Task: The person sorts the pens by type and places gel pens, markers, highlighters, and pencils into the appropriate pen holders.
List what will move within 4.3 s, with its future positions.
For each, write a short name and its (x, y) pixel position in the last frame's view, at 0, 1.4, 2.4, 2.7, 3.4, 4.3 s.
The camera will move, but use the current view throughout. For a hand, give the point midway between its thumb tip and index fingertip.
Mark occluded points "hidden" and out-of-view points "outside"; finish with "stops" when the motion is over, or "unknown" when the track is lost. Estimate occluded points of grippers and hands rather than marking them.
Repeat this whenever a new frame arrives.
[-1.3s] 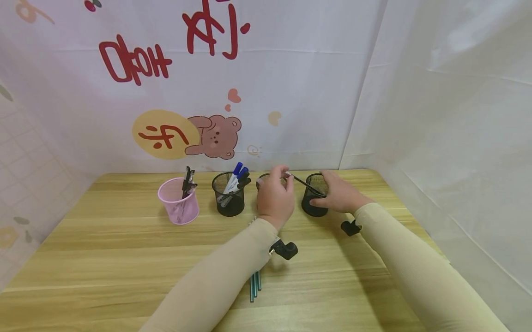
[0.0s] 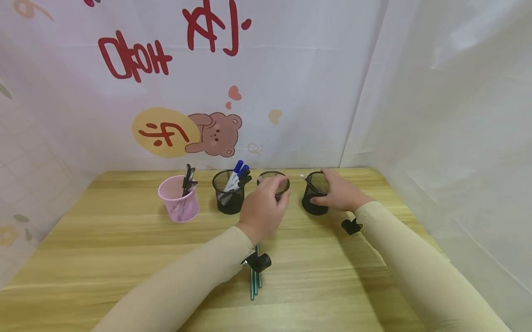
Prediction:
green pencil with white eraser: (252, 279) (252, 279) (241, 262) (229, 268) (236, 250) (257, 215)
left hand: (290, 186) (253, 230) (246, 232) (243, 231) (246, 214) (246, 182)

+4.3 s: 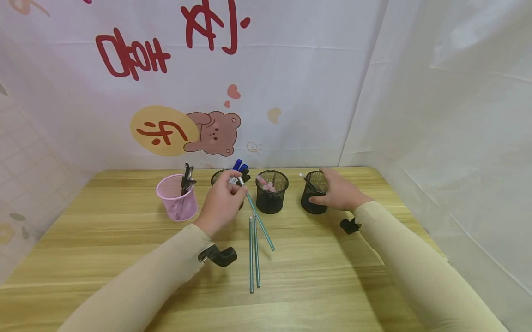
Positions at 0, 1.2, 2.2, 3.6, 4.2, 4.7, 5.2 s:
green pencil with white eraser: (256, 214) (269, 175) (290, 179) (308, 186) (310, 185) stops
left hand: (245, 181) (242, 162) (267, 168) (290, 175) (293, 175) (293, 173) (290, 184)

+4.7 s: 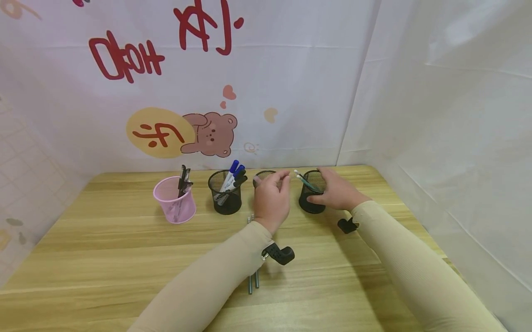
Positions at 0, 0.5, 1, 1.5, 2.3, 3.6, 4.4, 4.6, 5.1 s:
green pencil with white eraser: (250, 284) (250, 284) (250, 284) (250, 284) (247, 254) (244, 258) (244, 254) (245, 252) (258, 235)
left hand: (290, 173) (287, 183) (256, 219) (249, 233) (248, 234) (246, 235) (249, 225) (250, 220) (253, 201)

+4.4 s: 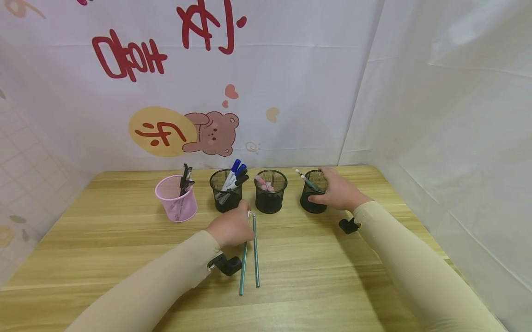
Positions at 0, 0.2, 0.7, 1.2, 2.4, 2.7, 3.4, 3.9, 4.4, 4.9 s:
green pencil with white eraser: (245, 253) (246, 251) (260, 234) (272, 196) (293, 174) (297, 176) (304, 181) (308, 183) stops
left hand: (250, 224) (252, 220) (255, 200) (254, 174) (271, 160) (276, 162) (286, 169) (292, 173) (296, 173) (297, 173)

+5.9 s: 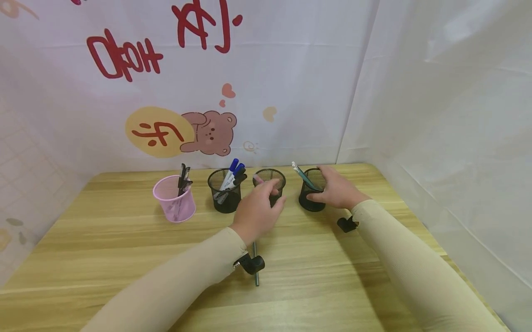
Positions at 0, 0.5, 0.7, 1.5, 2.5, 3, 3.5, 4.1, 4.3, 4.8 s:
left hand: (284, 189) (266, 211) (259, 219) (255, 230) (254, 237) (251, 239) (257, 232) (262, 222) (263, 220) (266, 216)

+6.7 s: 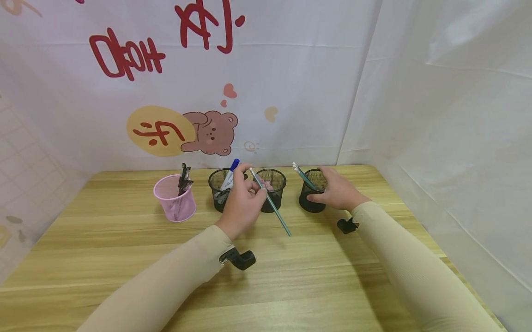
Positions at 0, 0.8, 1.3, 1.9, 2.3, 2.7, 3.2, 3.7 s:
green pencil with white eraser: (271, 202) (273, 176) (276, 172) (282, 172) (287, 172) (290, 173) (295, 175) (299, 178)
left hand: (259, 176) (253, 161) (254, 159) (259, 158) (263, 158) (267, 159) (274, 161) (280, 164)

